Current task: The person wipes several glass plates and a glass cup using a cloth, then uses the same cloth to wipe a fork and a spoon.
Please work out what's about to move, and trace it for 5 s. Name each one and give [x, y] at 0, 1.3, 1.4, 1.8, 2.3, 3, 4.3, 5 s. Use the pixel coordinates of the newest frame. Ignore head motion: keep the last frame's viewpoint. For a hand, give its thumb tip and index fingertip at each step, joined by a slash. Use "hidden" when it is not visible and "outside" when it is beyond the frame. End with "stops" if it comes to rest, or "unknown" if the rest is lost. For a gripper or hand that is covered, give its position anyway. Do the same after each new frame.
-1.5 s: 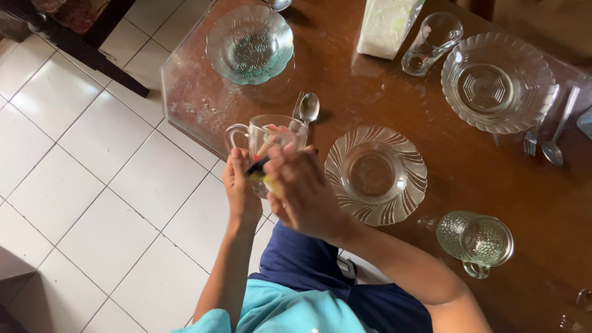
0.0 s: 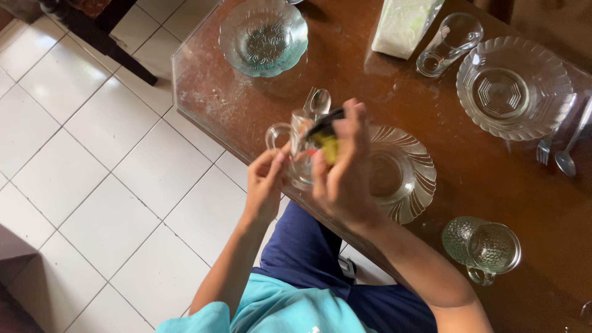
clear glass mug with red print: [305, 146] [310, 128] [310, 132] [297, 126] [286, 138] [287, 173] [290, 154] [298, 156]
yellow and grey cloth: [326, 137] [339, 136] [335, 137] [289, 147] [279, 159] [301, 154] [320, 165] [328, 141]
left hand: [281, 154]/[291, 156] [280, 152]/[288, 152] [288, 156]/[295, 154] [270, 154]/[280, 148] [254, 155]/[266, 155] [261, 168]/[273, 168] [256, 156]/[267, 164] [279, 164]/[277, 164]
right hand: [322, 151]/[353, 113] [304, 160]/[350, 111] [308, 158]/[340, 109] [296, 168]/[282, 143] [296, 184]/[275, 162] [299, 170]/[299, 143] [293, 177]/[302, 142] [300, 186]/[304, 134]

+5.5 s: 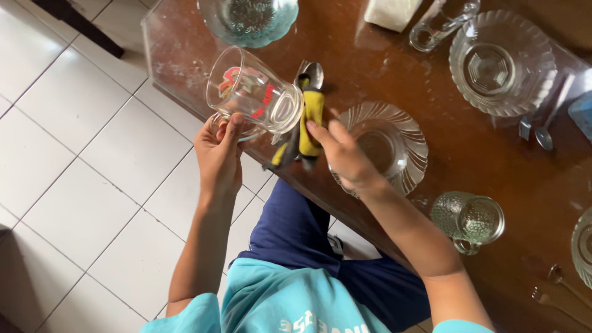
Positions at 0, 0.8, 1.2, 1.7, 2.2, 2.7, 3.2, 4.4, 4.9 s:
clear glass mug with red print: [254, 93] [277, 113] [262, 121] [272, 120] [283, 137] [254, 128] [257, 132] [240, 148] [223, 174]
yellow and grey cloth: [308, 125] [391, 91] [297, 118] [290, 128] [284, 135] [311, 120] [293, 132] [266, 143] [233, 182]
left hand: [236, 115]/[229, 130] [275, 143]/[255, 140] [285, 150]/[263, 152] [270, 148]/[264, 153] [289, 168]/[282, 168] [265, 152]/[252, 154] [265, 158]/[252, 164] [245, 181]/[230, 187] [231, 200]/[218, 206]
right hand: [310, 122]/[306, 126] [407, 104]/[420, 76] [305, 144]/[311, 123] [295, 182]/[279, 134] [308, 164]/[283, 124] [329, 150]/[319, 100] [296, 174]/[293, 131] [267, 201]/[254, 159] [256, 199]/[220, 176]

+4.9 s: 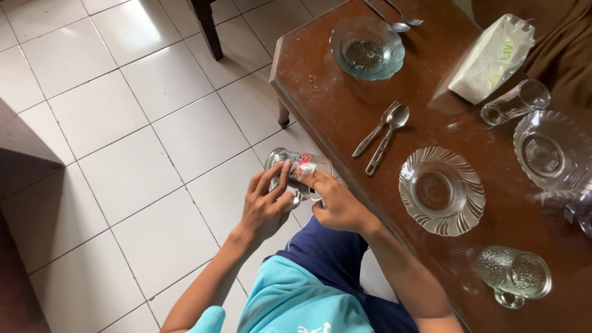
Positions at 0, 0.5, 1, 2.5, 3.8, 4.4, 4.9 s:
clear glass mug with red print: [296, 172] [322, 189] [419, 252] outside [406, 266] [319, 141] [304, 99]
yellow and grey cloth: [303, 181] [335, 192] [423, 256] outside [414, 280] [342, 199] [323, 147]
left hand: [294, 197]/[284, 198] [318, 212]/[299, 207] [386, 270]/[377, 247] outside [394, 262]/[369, 258] [300, 159]/[290, 165] [299, 122]/[288, 133]
right hand: [317, 202]/[295, 173] [341, 221]/[333, 199] [424, 284]/[423, 276] outside [433, 289]/[427, 276] [344, 189]/[347, 180] [315, 138]/[330, 113]

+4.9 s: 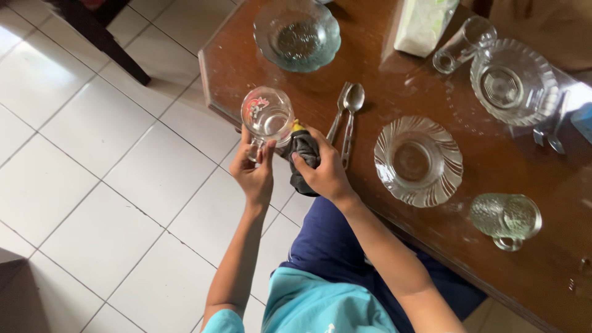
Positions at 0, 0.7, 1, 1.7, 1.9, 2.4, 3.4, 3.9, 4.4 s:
clear glass mug with red print: [268, 117] [261, 100] [264, 99] [272, 89] [272, 87] [259, 80] [267, 80] stops
yellow and grey cloth: [303, 159] [290, 138] [291, 133] [297, 122] [295, 119] [292, 113] [467, 185] [468, 192] [462, 190]
left hand: [271, 141]/[263, 155] [271, 144]/[275, 127] [280, 141]/[274, 120] [272, 119]/[253, 102] [274, 113]/[238, 80] [270, 107]/[234, 84] [395, 164]/[404, 144] [416, 170]/[419, 145] [391, 155]/[384, 132]
right hand: [293, 153]/[299, 122] [279, 129]/[279, 111] [279, 130]/[283, 133] [280, 120]/[295, 89] [274, 119]/[290, 89] [282, 98]/[288, 81] [464, 185]/[486, 180] [447, 197]/[489, 182] [441, 195]/[473, 182]

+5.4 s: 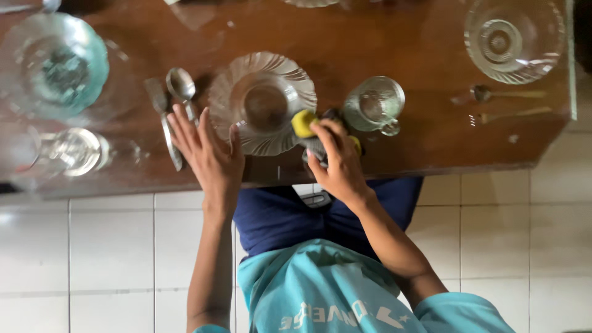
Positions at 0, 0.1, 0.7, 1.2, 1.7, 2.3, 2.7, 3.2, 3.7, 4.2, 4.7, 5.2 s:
yellow and grey cloth: [314, 134] [312, 148] [320, 131] [239, 76] [251, 97] [250, 90] [232, 103] [237, 94] [259, 99] [254, 107] [252, 102] [264, 90]
metal spoon with slotted handle: [189, 107] [186, 115] [186, 115] [186, 115] [186, 115] [186, 115] [197, 110] [183, 105] [247, 129] [242, 133] [240, 128] [242, 118]
left hand: [236, 128]/[210, 109] [252, 128]/[230, 107] [244, 141]/[204, 125] [229, 138]/[206, 122] [231, 134]/[206, 118] [191, 140]/[175, 139] [198, 138]/[191, 140] [190, 141]/[181, 138] [238, 144]/[231, 157] [234, 144]/[223, 161] [228, 141]/[220, 158] [228, 140]/[218, 161]
right hand: [308, 152]/[312, 122] [319, 162]/[315, 137] [315, 150]/[341, 113] [249, 106]/[240, 90] [262, 121]/[247, 105] [261, 107]/[246, 96] [243, 109]/[227, 94] [249, 99]/[234, 84] [262, 85]/[257, 74] [253, 99]/[252, 90] [257, 92]/[258, 86] [262, 75]/[265, 67]

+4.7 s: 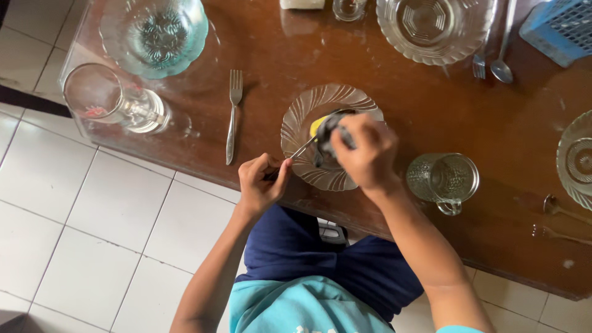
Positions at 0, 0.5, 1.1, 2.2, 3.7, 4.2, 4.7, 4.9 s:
yellow and grey cloth: [331, 135] [346, 128] [347, 128] [311, 137] [345, 136] [313, 152] [299, 148] [299, 145]
metal spoon with slotted handle: [303, 148] [309, 140] [301, 137] [290, 123] [302, 108] [260, 134] [260, 129] [265, 132]
left hand: [290, 158]/[276, 171] [290, 157]/[273, 172] [283, 155]/[273, 166] [271, 150]/[270, 149] [262, 144]/[239, 131] [276, 138]/[273, 138] stops
right hand: [339, 127]/[344, 124] [350, 113]/[357, 109] [347, 119]/[357, 102] [323, 161]/[313, 120] [352, 121]/[355, 106] [318, 150]/[313, 132] [309, 160]/[306, 144] [297, 167]/[293, 154]

